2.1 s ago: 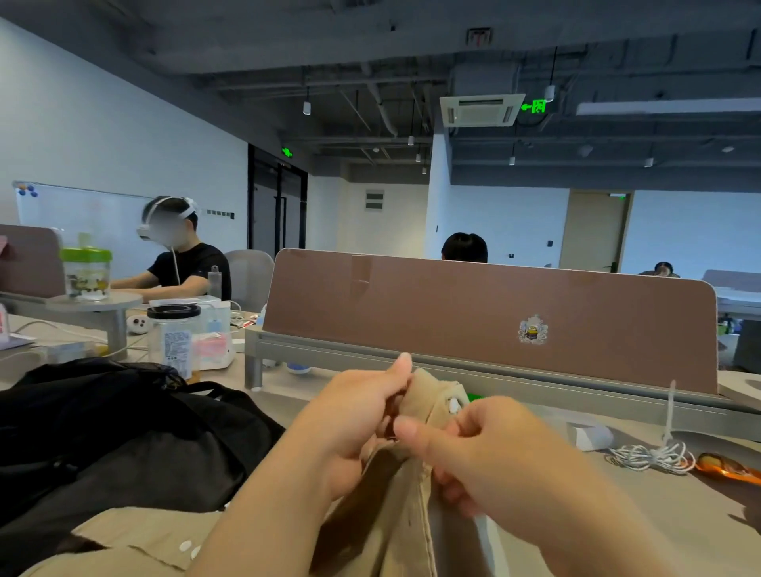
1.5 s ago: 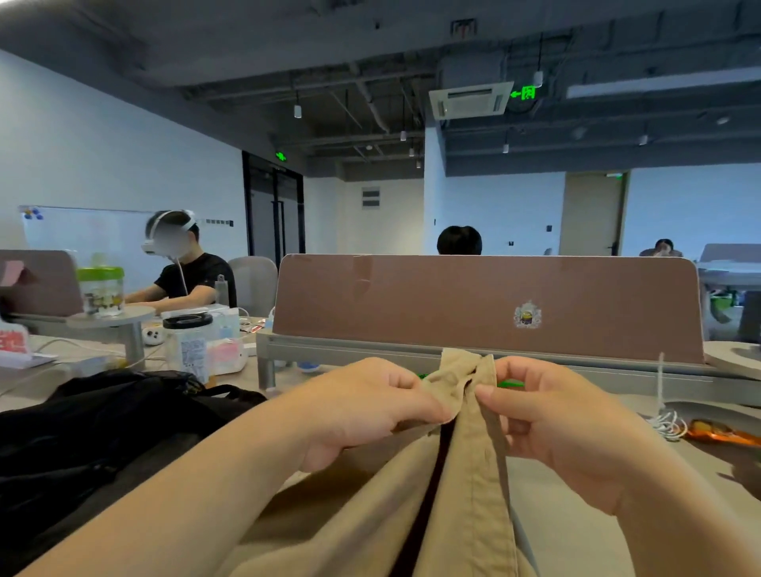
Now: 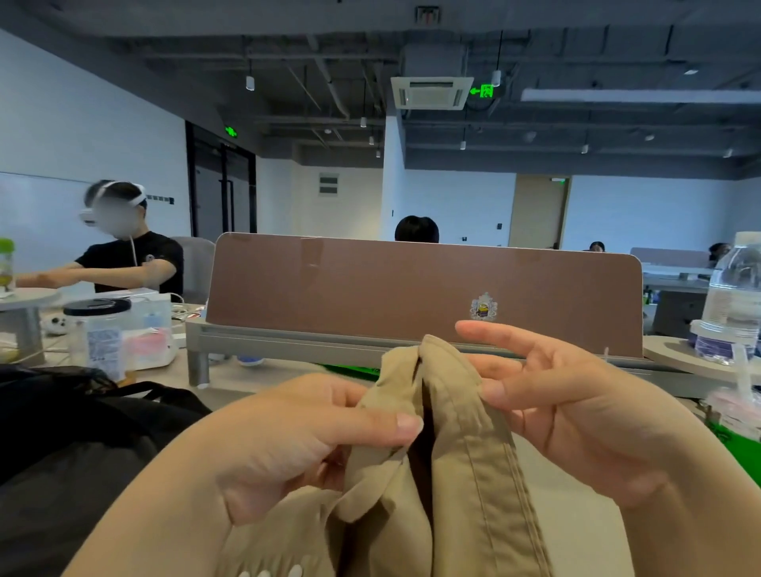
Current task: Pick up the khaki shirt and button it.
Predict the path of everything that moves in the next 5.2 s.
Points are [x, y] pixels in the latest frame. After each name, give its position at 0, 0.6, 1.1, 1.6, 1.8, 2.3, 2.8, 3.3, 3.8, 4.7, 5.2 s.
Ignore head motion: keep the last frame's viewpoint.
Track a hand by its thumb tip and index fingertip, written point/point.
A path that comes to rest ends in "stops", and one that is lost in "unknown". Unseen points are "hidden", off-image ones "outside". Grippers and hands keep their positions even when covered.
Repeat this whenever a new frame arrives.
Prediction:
khaki button-up shirt: [416, 488] [419, 490] [412, 486] [404, 480] [402, 482] [403, 482] [385, 475] [392, 479] [385, 483] [377, 486] [388, 487]
left hand: [437, 443]/[426, 451] [439, 401]/[439, 422] [424, 397]/[433, 405] [418, 384]/[409, 398] [418, 389]/[408, 397] [421, 376]/[421, 394] [414, 393]/[420, 380] [418, 389]/[417, 369] [412, 389]/[412, 373] [415, 374]/[410, 381] [409, 404]/[410, 375]
right hand: [485, 417]/[447, 324] [443, 405]/[425, 394] [446, 414]/[415, 402] [438, 408]/[385, 407] [440, 413]/[387, 399] [417, 407]/[402, 393] [402, 400]/[408, 379] [418, 385]/[401, 368] [419, 396]/[407, 357] [400, 396]/[422, 366] [406, 410]/[433, 383]

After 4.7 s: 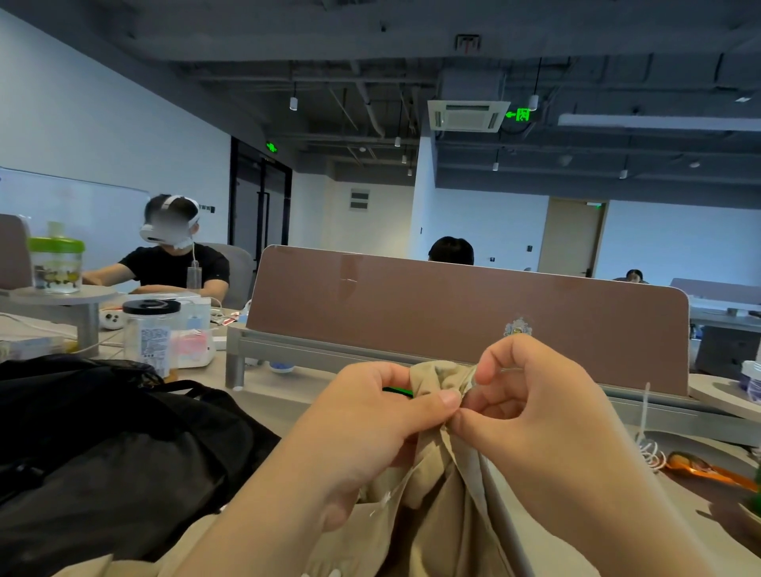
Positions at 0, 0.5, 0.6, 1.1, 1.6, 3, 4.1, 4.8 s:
khaki button-up shirt: [422, 500] [431, 501] [431, 503] [432, 500] [431, 501] [491, 523] [474, 509] [477, 501]
left hand: [461, 394]/[455, 400] [453, 423]/[455, 394] [454, 418]/[456, 388] [450, 413]/[459, 391] [449, 400]/[451, 376] [495, 378]/[521, 388] [526, 448]/[513, 455] [504, 407]/[470, 422]
right hand: [446, 414]/[471, 387] [451, 429]/[480, 405] [461, 434]/[482, 411] [459, 408]/[462, 428] [455, 411]/[459, 429] [533, 408]/[518, 403] [478, 411]/[500, 464] [515, 397]/[487, 411]

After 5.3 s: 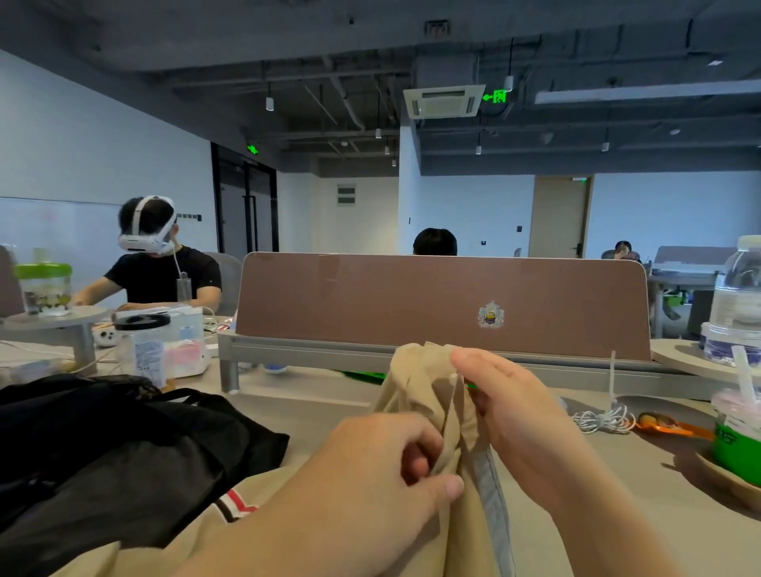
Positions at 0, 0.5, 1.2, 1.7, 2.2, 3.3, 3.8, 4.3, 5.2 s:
khaki button-up shirt: [440, 482] [425, 489] [431, 464] [421, 463] [425, 464] [415, 465] [414, 463] [415, 462] [426, 472]
left hand: [469, 457]/[452, 447] [465, 363]/[439, 404] [438, 375]/[454, 397] [417, 395]/[414, 411] [463, 385]/[442, 415] [436, 385]/[450, 399] [436, 386]/[443, 412] [435, 383]/[445, 410] [446, 395]/[453, 409]
right hand: [445, 358]/[422, 362] [452, 386]/[414, 356] [443, 366]/[439, 398] [462, 358]/[436, 372] [444, 391]/[438, 404] [432, 380]/[424, 391] [441, 381]/[429, 395] [445, 375]/[424, 381] [443, 396]/[433, 408]

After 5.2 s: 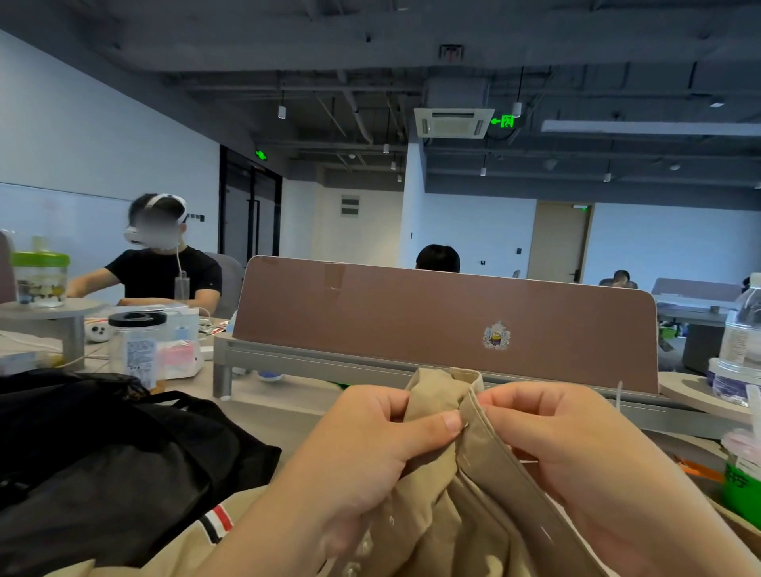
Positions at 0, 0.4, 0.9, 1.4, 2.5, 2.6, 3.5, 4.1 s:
khaki button-up shirt: [440, 506] [429, 504] [431, 506] [427, 504] [412, 525] [390, 545] outside outside
left hand: [463, 420]/[471, 436] [441, 403]/[453, 426] [446, 403]/[433, 436] [448, 403]/[435, 419] [426, 392]/[441, 369] [426, 403]/[451, 366] [496, 477]/[494, 424] outside
right hand: [460, 422]/[450, 434] [435, 406]/[443, 426] [447, 420]/[448, 433] [456, 410]/[450, 418] [422, 411]/[461, 406] [414, 471]/[452, 434] [452, 564]/outside outside

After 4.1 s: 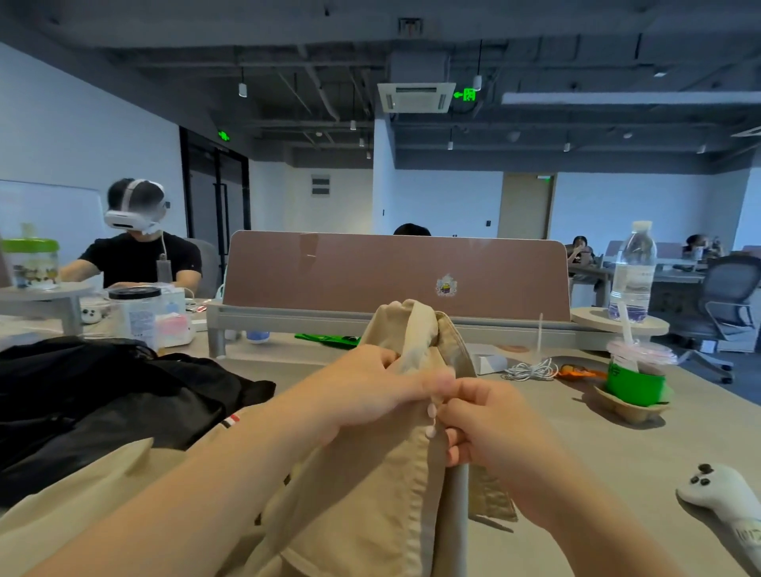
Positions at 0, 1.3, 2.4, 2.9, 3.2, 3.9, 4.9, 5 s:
khaki button-up shirt: [369, 470] [366, 339] [376, 339] [365, 334] [364, 340] [367, 341] [376, 347] [381, 348]
left hand: [466, 367]/[424, 394] [388, 292]/[401, 298] [390, 294]/[396, 317] [377, 297]/[389, 311] [372, 284]/[388, 297] [367, 277]/[385, 307] [380, 296]/[395, 304] [382, 299]/[393, 309]
right hand: [437, 411]/[421, 415] [394, 294]/[411, 309] [390, 288]/[382, 315] [396, 311]/[386, 302] [376, 319]/[385, 302] [386, 283]/[390, 304] [409, 281]/[410, 303] [419, 279]/[421, 298]

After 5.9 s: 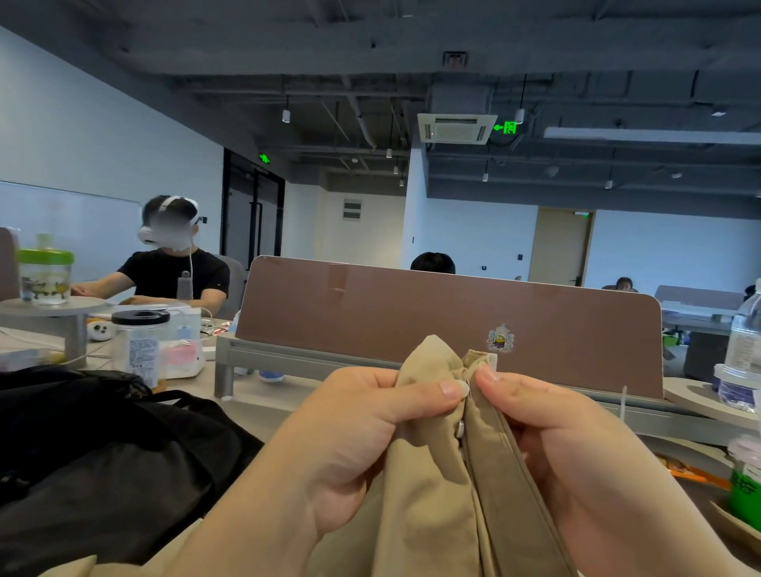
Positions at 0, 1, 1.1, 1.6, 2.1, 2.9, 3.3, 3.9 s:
khaki button-up shirt: [440, 482] [428, 487] [430, 487] [444, 489] [452, 498] [446, 496] [433, 498] [430, 498]
left hand: [472, 411]/[475, 415] [442, 382]/[461, 425] [453, 371]/[465, 428] [454, 374]/[452, 411] [463, 393]/[453, 422] [463, 384]/[442, 410] [459, 391]/[428, 427] [457, 364]/[436, 396]
right hand: [479, 390]/[440, 410] [438, 398]/[445, 403] [440, 393]/[446, 400] [465, 387]/[459, 400] [474, 382]/[472, 372] [462, 401]/[464, 386] [461, 405]/[458, 401] [449, 413]/[472, 412]

